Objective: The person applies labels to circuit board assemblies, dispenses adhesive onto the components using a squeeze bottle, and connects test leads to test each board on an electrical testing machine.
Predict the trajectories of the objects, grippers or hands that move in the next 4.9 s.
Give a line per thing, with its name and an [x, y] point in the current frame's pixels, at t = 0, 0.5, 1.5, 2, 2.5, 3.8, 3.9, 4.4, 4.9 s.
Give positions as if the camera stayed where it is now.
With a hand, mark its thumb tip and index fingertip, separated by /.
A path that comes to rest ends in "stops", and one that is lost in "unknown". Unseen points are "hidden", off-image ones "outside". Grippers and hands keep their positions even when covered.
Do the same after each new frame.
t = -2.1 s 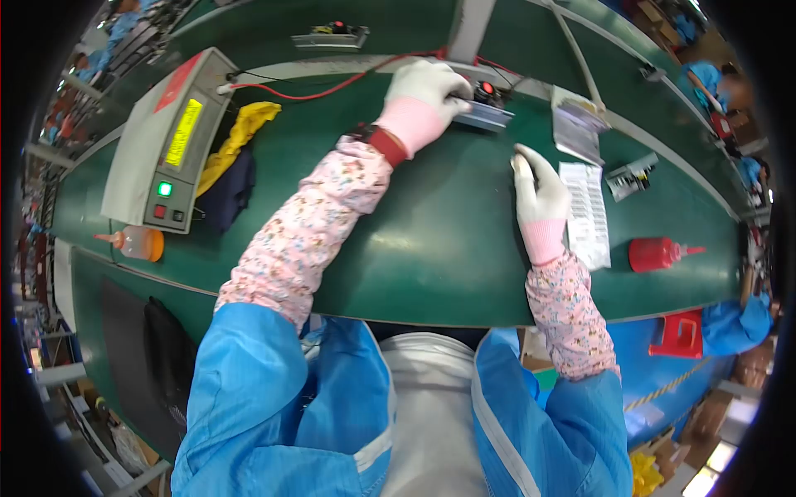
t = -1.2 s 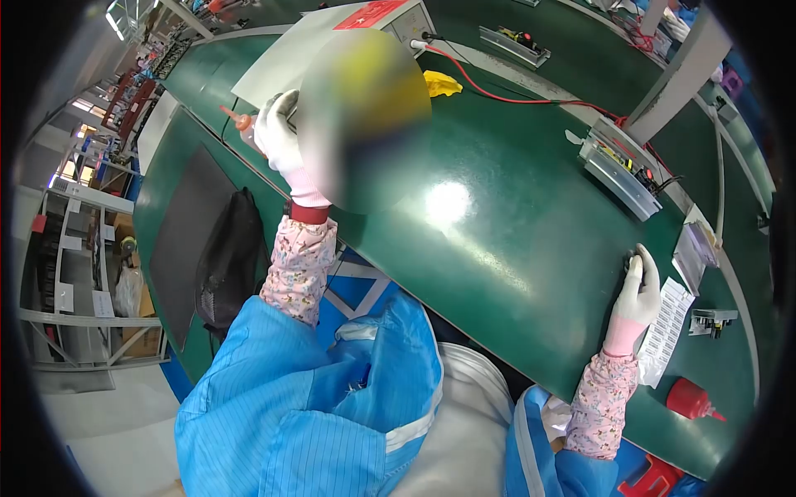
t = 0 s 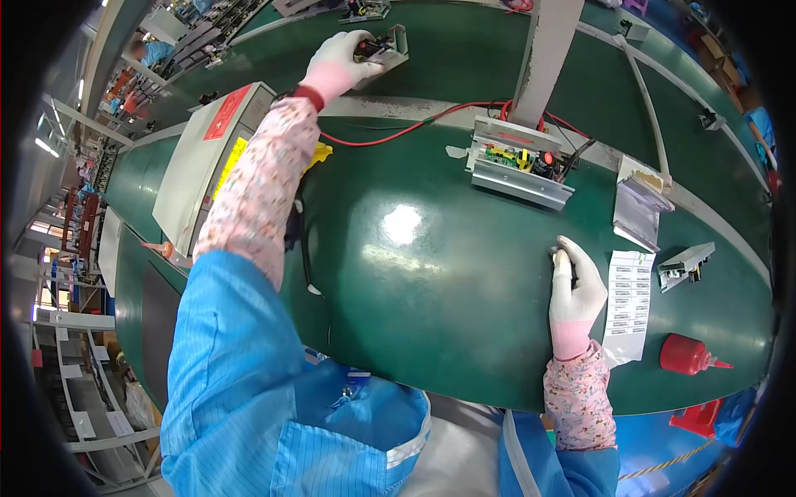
circuit board in metal bracket: [383, 50] [426, 190] [500, 344] [499, 367] [499, 372] [395, 97] stops
red squeeze bottle: [685, 355] [685, 355] [714, 332] [619, 444] [616, 437] [691, 364] [690, 371] [687, 382] [687, 382]
left hand: [362, 73]/[369, 45] [412, 222]/[412, 152] [486, 384]/[498, 332] [485, 400]/[498, 350] [486, 400]/[498, 354] [303, 162]/[267, 133] [214, 225]/[176, 220] [211, 244]/[183, 237] [215, 227]/[184, 219]
right hand: [562, 258]/[563, 242] [558, 263]/[560, 246] [697, 356]/[712, 335] [601, 428]/[673, 388] [607, 405]/[671, 375] [684, 369]/[680, 351] [682, 363]/[676, 343] [677, 359]/[670, 335] [675, 356]/[667, 333]

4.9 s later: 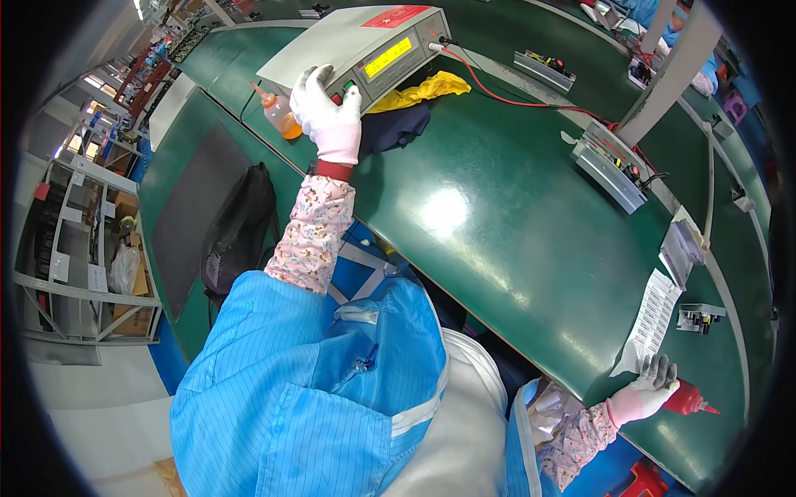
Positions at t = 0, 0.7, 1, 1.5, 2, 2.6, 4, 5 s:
circuit board in metal bracket: [700, 318] [700, 318] [701, 309] [583, 272] [594, 284] [594, 284] [588, 295] [590, 296]
white barcode label sheet: [650, 321] [650, 321] [650, 321] [650, 321] [650, 320] [633, 347] [654, 302] [654, 302]
left hand: [352, 91]/[329, 69] [599, 258]/[614, 243] [597, 261]/[611, 247] [588, 204]/[595, 183] [609, 335]/[624, 326] [629, 353]/[630, 354] [590, 263]/[593, 262] [592, 278]/[595, 267]
right hand: [674, 384]/[672, 363] [702, 322]/[713, 311] [709, 314]/[717, 301] [595, 265]/[609, 248] [622, 363]/[632, 361] [627, 373]/[638, 367] [628, 295]/[621, 294] [615, 299]/[627, 288]

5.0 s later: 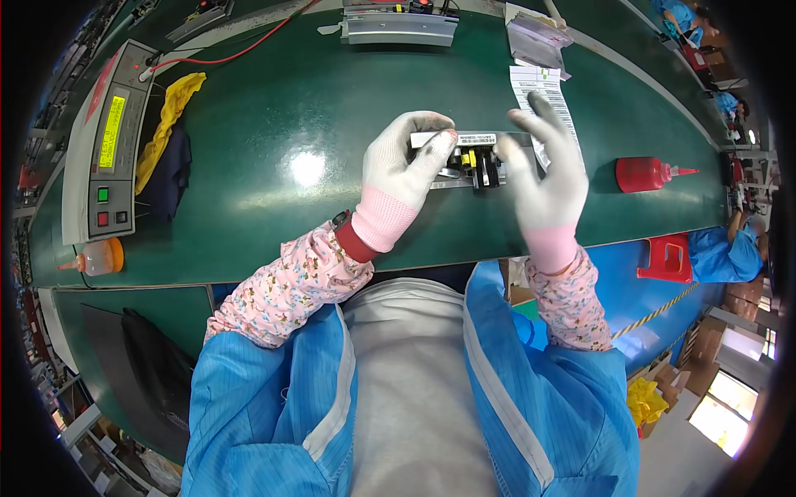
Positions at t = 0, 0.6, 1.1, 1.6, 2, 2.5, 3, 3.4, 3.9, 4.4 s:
circuit board in metal bracket: [466, 159] [466, 158] [461, 110] [445, 100] [446, 102] [452, 107] [450, 107] [439, 101] stops
red squeeze bottle: [642, 174] [642, 174] [642, 174] [643, 163] [606, 170] [564, 173] [563, 169] [623, 156] [583, 178] [585, 178]
left hand: [450, 143]/[446, 128] [447, 133]/[429, 105] [470, 157]/[479, 121] [448, 148]/[458, 113] [444, 157]/[445, 122] [446, 159]/[444, 123] [446, 160]/[443, 121] [448, 149]/[437, 108] [437, 131]/[446, 103] [430, 126]/[443, 100]
right hand: [496, 146]/[501, 123] [497, 159]/[505, 117] [580, 145]/[589, 106] [635, 144]/[646, 123] [585, 175]/[615, 119] [511, 192]/[585, 127] [517, 185]/[579, 136] [644, 169]/[607, 121] [551, 186]/[597, 143] [562, 181]/[596, 148]

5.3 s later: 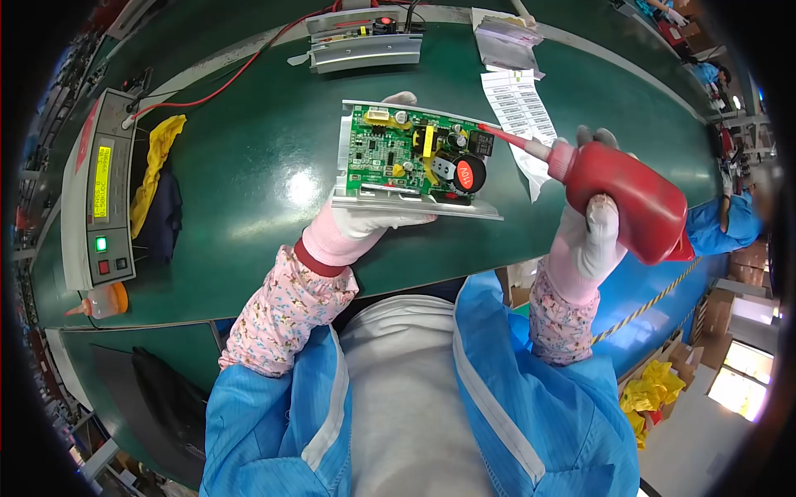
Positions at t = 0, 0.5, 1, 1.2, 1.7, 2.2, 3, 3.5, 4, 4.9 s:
circuit board in metal bracket: [417, 159] [415, 151] [416, 146] [413, 141] [404, 182] [411, 193] [421, 178] [392, 147] stops
red squeeze bottle: [621, 196] [626, 198] [620, 216] [613, 222] [619, 152] [585, 151] [605, 142] [634, 155] stops
white barcode label sheet: [521, 122] [521, 122] [521, 122] [521, 122] [521, 122] [521, 122] [521, 122] [521, 122] [514, 149] [511, 223]
left hand: [434, 226]/[408, 98] [407, 218]/[421, 147] [405, 199]/[428, 140] [401, 190]/[425, 137] [363, 126]/[436, 141] [387, 134]/[441, 154] [399, 138]/[436, 150] [369, 143]/[355, 134] [514, 202]/[510, 186] [509, 202]/[510, 179]
right hand: [594, 200]/[636, 157] [586, 203]/[646, 168] [553, 213]/[635, 180] [547, 208]/[628, 174] [617, 154]/[611, 118] [578, 164]/[577, 110] [611, 137]/[593, 122] [616, 164]/[604, 144] [519, 196]/[527, 178] [519, 204]/[522, 180]

